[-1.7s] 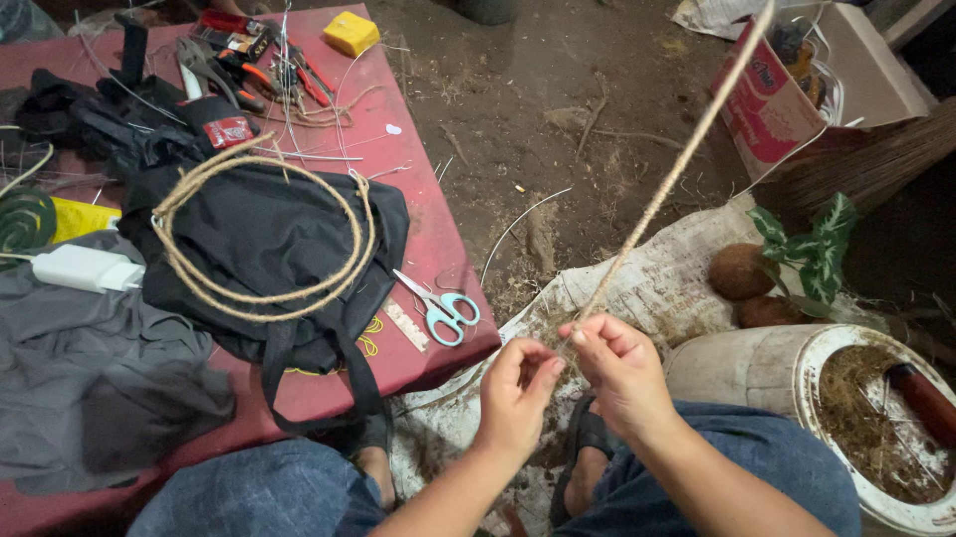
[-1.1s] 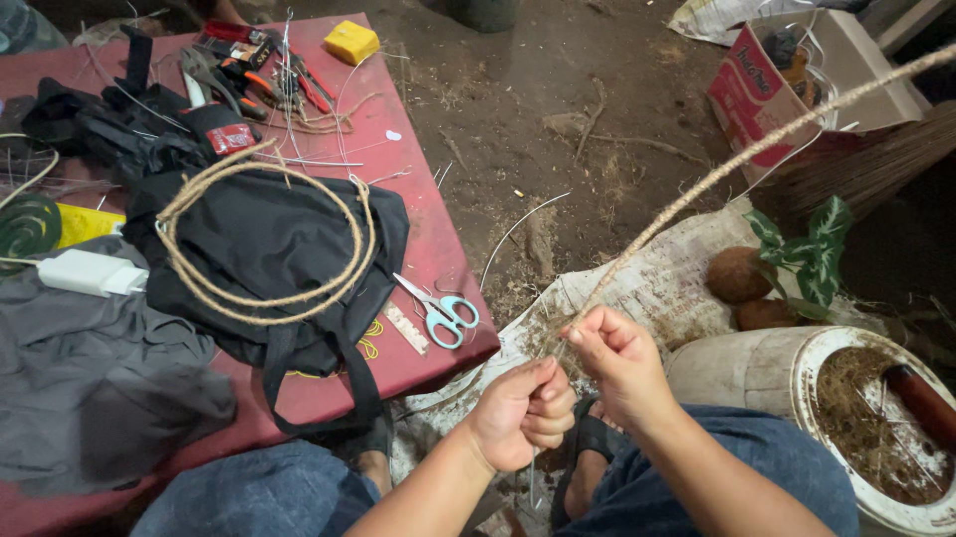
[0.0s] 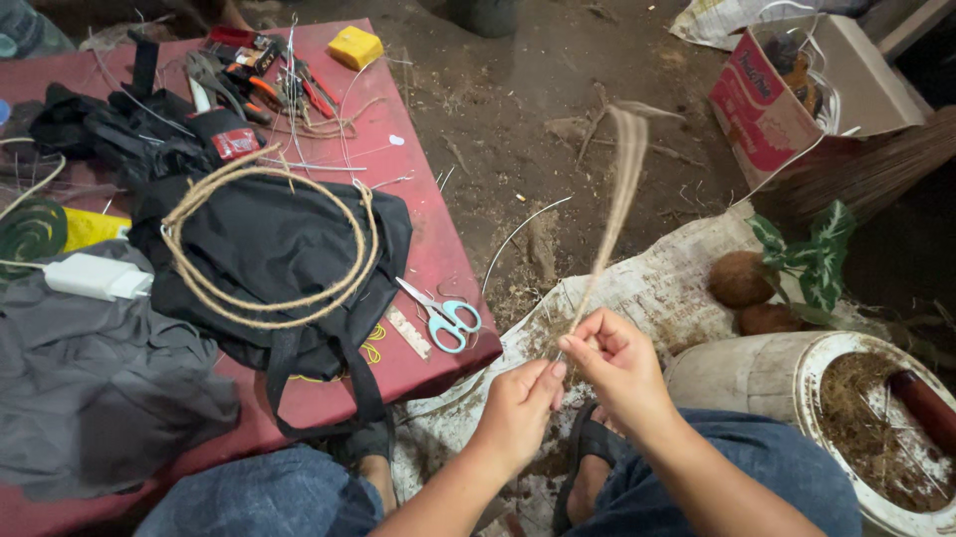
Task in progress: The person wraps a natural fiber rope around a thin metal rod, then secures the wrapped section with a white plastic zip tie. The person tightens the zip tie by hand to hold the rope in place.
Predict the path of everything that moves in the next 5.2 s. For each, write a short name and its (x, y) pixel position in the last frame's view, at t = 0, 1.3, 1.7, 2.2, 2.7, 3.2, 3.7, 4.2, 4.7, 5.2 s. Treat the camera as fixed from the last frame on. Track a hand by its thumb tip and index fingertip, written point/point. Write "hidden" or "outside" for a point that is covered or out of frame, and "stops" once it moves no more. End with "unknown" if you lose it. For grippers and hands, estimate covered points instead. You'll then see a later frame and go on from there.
jute-wrapped metal rod: (609, 239) (647, 212) (563, 209) (668, 233) (685, 219) (702, 238) (720, 240) (721, 266) (607, 208) (611, 232)
left hand: (559, 367)/(553, 407) (548, 357)/(545, 372) (544, 362)/(557, 372) (567, 384)/(572, 410) (572, 393)/(569, 428) (565, 389)/(555, 421) (568, 391)/(562, 427) (559, 368)/(558, 389) (556, 373)/(560, 394) (567, 378)/(573, 401)
right hand: (566, 342)/(575, 345) (566, 341)/(558, 345) (552, 345)/(558, 353) (590, 382)/(592, 382) (600, 393)/(603, 388) (580, 388)/(585, 393) (599, 397)/(584, 385) (582, 365)/(585, 369) (570, 358)/(576, 357) (582, 362)/(585, 364)

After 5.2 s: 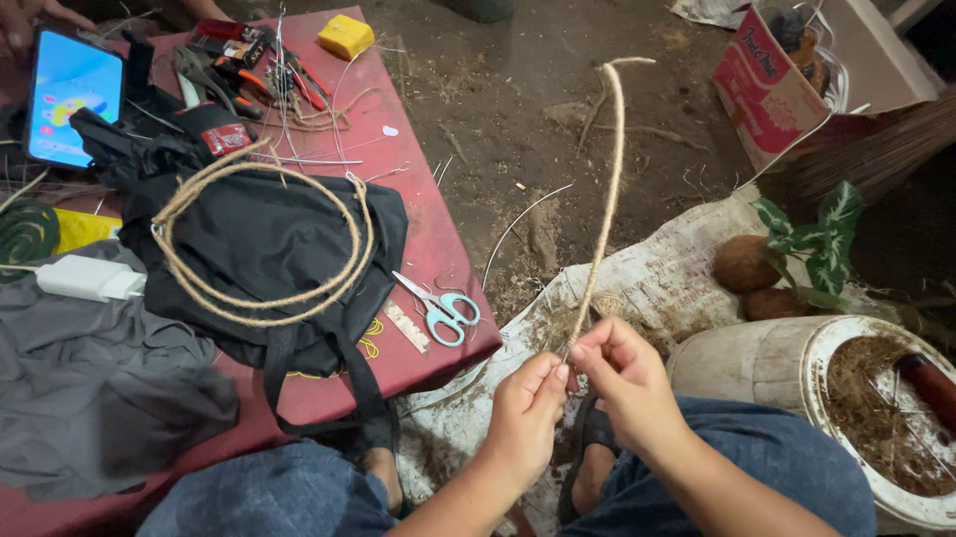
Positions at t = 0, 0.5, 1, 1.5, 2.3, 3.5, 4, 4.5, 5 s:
jute-wrapped metal rod: (608, 221) (610, 201) (659, 214) (621, 206) (620, 213) (697, 209) (730, 229) (573, 202) (701, 237)
left hand: (564, 369)/(571, 392) (569, 382)/(579, 407) (562, 369)/(567, 385) (553, 356)/(565, 374) (561, 379)/(565, 407) (571, 381)/(564, 419) (558, 382)/(545, 421) (559, 366)/(578, 367) (559, 366)/(554, 404)
right hand: (579, 353)/(583, 355) (589, 377)/(592, 374) (578, 357)/(565, 357) (560, 339)/(569, 347) (577, 364)/(561, 371) (596, 367)/(585, 358) (584, 377)/(580, 378) (568, 351)/(574, 353) (576, 366)/(573, 375)

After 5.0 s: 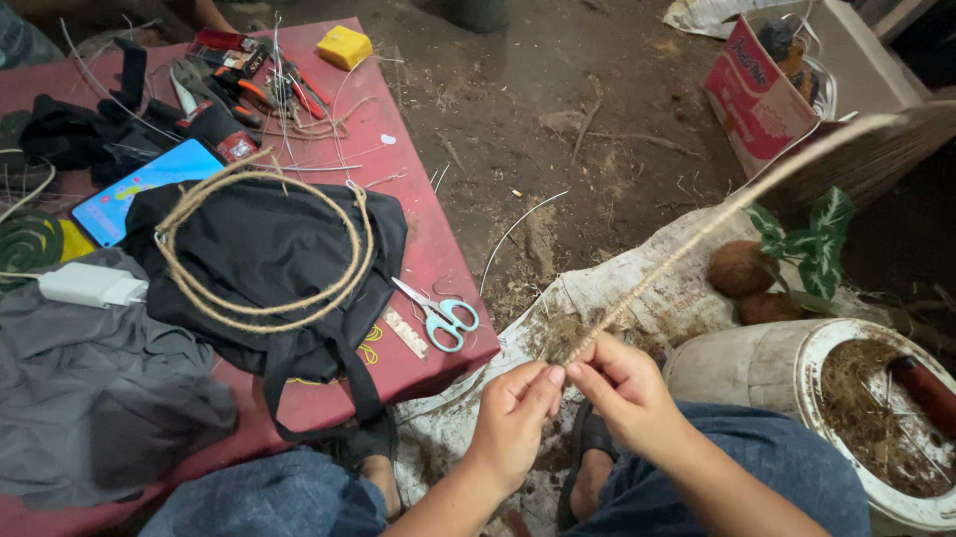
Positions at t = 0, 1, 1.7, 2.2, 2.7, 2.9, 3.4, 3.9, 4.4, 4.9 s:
jute-wrapped metal rod: (693, 242) (669, 246) (729, 284) (724, 281) (744, 292) (739, 286) (727, 287) (704, 262) (622, 243) (623, 221)
left hand: (555, 372)/(551, 409) (556, 383)/(554, 398) (568, 413)/(566, 415) (571, 413)/(569, 423) (572, 415)/(565, 420) (563, 410)/(559, 421) (561, 407)/(558, 421) (553, 396)/(550, 423) (545, 388)/(553, 403) (557, 386)/(548, 383)
right hand: (572, 371)/(569, 381) (576, 398)/(583, 395) (666, 337)/(646, 351) (642, 353)/(630, 366) (718, 301)/(691, 315) (707, 306)/(682, 322) (697, 303)/(672, 318) (563, 421)/(569, 411) (579, 384)/(580, 383) (589, 381)/(584, 376)

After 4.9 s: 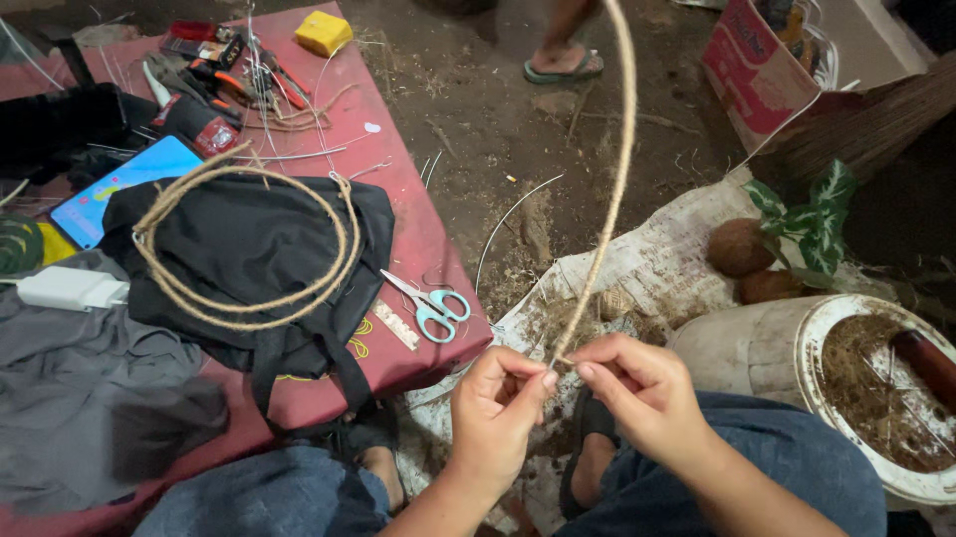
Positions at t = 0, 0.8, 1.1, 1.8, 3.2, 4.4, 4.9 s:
jute-wrapped metal rod: (615, 206) (714, 241) (719, 247) (551, 268) (586, 186) (550, 212) (626, 211)
left hand: (551, 377)/(542, 375) (559, 390)/(554, 388) (549, 380)/(553, 377) (538, 367)/(551, 384) (513, 364)/(524, 388) (543, 402)/(550, 411) (540, 409)/(544, 442)
right hand: (584, 372)/(579, 366) (588, 383)/(583, 384) (577, 372)/(561, 374) (559, 352)/(560, 365) (528, 354)/(523, 363) (556, 406)/(556, 398) (571, 397)/(559, 387)

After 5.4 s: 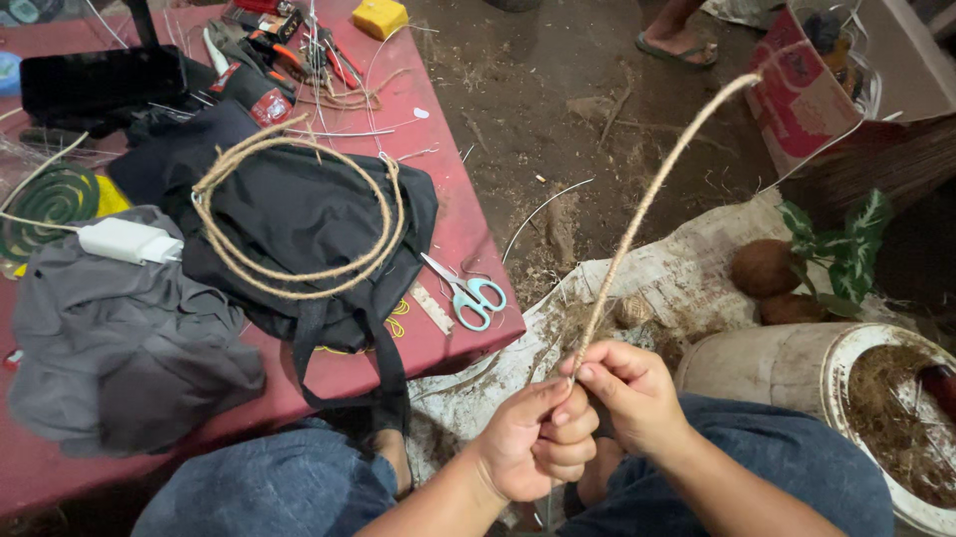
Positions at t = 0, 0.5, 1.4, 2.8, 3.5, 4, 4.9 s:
jute-wrapped metal rod: (635, 222) (606, 195) (544, 242) (750, 235) (779, 283) (736, 254) (649, 214)
left hand: (563, 380)/(552, 420) (546, 360)/(556, 393) (570, 374)/(592, 414) (599, 416)/(592, 424) (602, 417)/(599, 427) (573, 383)/(554, 421) (573, 381)/(574, 419)
right hand: (584, 369)/(572, 365) (556, 348)/(561, 358) (573, 353)/(583, 366) (629, 415)/(629, 403) (643, 419)/(645, 424) (603, 377)/(586, 374) (594, 369)/(585, 374)

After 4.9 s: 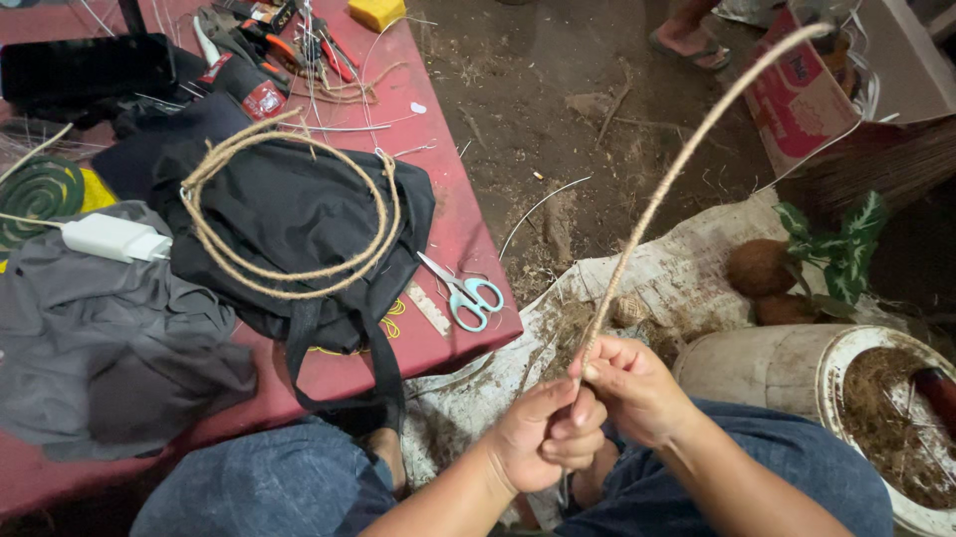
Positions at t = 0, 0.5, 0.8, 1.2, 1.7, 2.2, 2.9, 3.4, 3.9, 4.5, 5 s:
jute-wrapped metal rod: (650, 212) (668, 197) (595, 200) (632, 241) (694, 219) (764, 256) (672, 191) (669, 225) (689, 226) (672, 224) (710, 241)
left hand: (570, 380)/(570, 418) (553, 356)/(560, 375) (568, 357)/(569, 384) (585, 370)/(593, 387) (595, 395)/(593, 406) (601, 414)/(595, 448) (568, 357)/(576, 376) (567, 360)/(568, 386) (574, 376)/(571, 405) (574, 364)/(568, 386) (580, 371)/(577, 378)
right hand: (591, 367)/(582, 372) (564, 347)/(564, 354) (580, 352)/(585, 359) (600, 344)/(603, 344) (610, 401)/(616, 394) (628, 399)/(627, 404) (577, 344)/(584, 354) (593, 352)/(587, 351) (614, 372)/(616, 371) (592, 387)/(598, 388) (596, 360)/(589, 361)

